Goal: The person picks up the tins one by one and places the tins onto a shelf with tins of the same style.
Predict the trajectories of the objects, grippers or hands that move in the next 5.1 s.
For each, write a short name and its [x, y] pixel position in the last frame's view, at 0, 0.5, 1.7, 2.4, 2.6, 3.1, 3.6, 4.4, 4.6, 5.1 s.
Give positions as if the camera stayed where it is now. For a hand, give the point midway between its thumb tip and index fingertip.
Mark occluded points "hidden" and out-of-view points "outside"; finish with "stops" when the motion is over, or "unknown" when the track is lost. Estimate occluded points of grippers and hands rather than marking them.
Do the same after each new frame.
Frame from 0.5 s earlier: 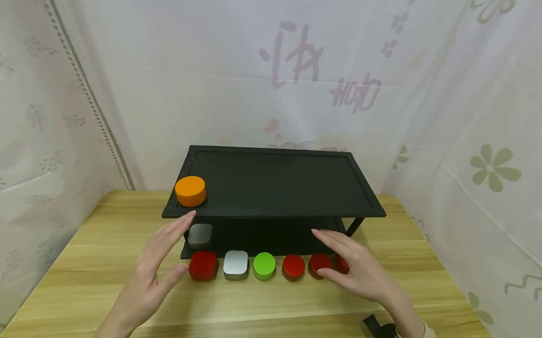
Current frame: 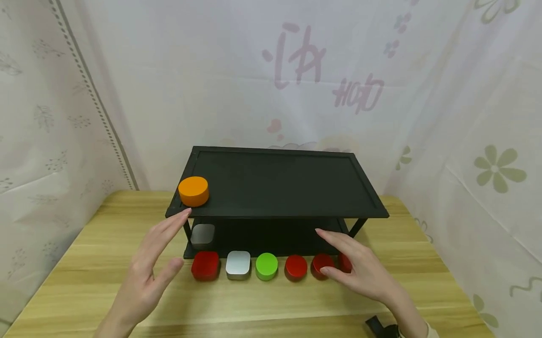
left hand: [177, 238] [163, 227] [154, 208] [162, 208] [163, 208] [166, 206] stops
right hand: [315, 254] [315, 251] [315, 251] [311, 255] [310, 257] [311, 262] [312, 265] [315, 267] stops

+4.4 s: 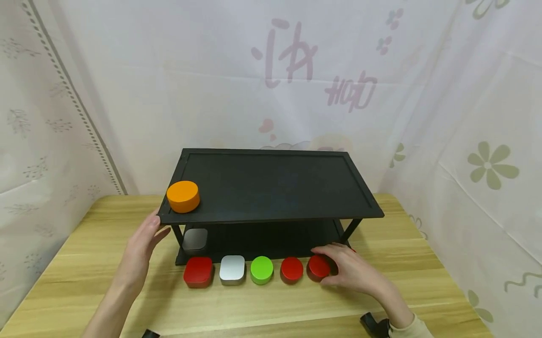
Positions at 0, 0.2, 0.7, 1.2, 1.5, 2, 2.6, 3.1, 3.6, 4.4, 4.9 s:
round red tin: [318, 268] [318, 268] [319, 268] [319, 264] [320, 261] [320, 258] [316, 257] [308, 256] [303, 252] [290, 228] [280, 214]
right hand: [310, 269] [310, 270] [311, 271] [310, 268] [311, 265] [311, 261] [307, 260] [300, 259] [297, 256] [281, 229] [270, 215]

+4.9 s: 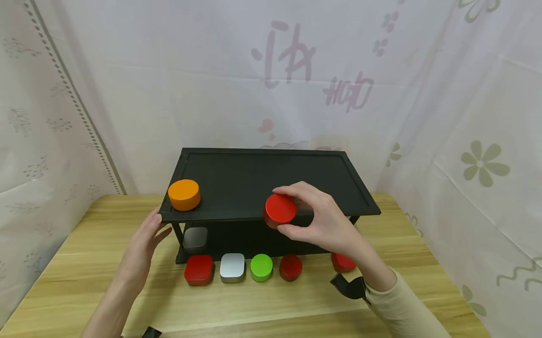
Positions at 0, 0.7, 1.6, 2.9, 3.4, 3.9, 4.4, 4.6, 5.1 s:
round red tin: [280, 211] [264, 196] [242, 190] [235, 194] stops
right hand: [270, 212] [254, 196] [231, 190] [225, 192] [223, 193] [223, 193] [225, 191] [227, 192] [236, 194]

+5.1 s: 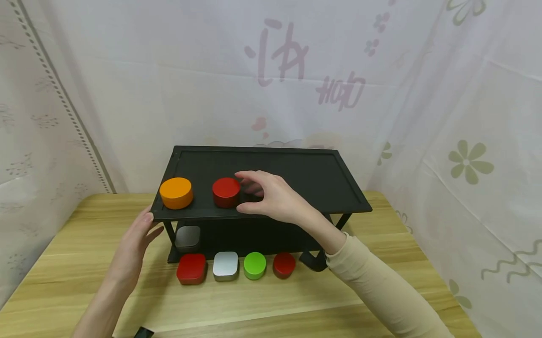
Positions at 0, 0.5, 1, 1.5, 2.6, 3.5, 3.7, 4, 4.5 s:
right hand: [229, 193] [239, 196] [246, 200] [253, 204] [275, 220] [279, 241] [278, 243] [277, 247] [277, 251]

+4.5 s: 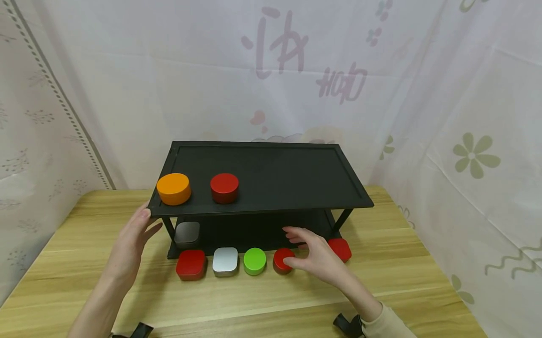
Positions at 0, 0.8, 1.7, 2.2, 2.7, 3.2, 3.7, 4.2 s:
right hand: [277, 247] [276, 254] [275, 262] [276, 263] [276, 264] [275, 261] [276, 259] [275, 257]

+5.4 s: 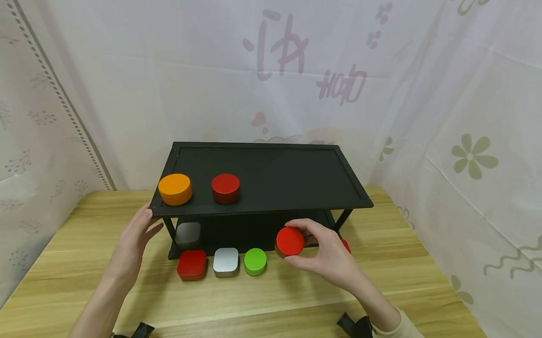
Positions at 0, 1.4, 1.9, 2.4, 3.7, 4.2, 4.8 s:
round red tin: [290, 242] [292, 212] [289, 205] [286, 195] [279, 187] stops
right hand: [280, 246] [283, 215] [279, 207] [274, 196] [267, 187] stops

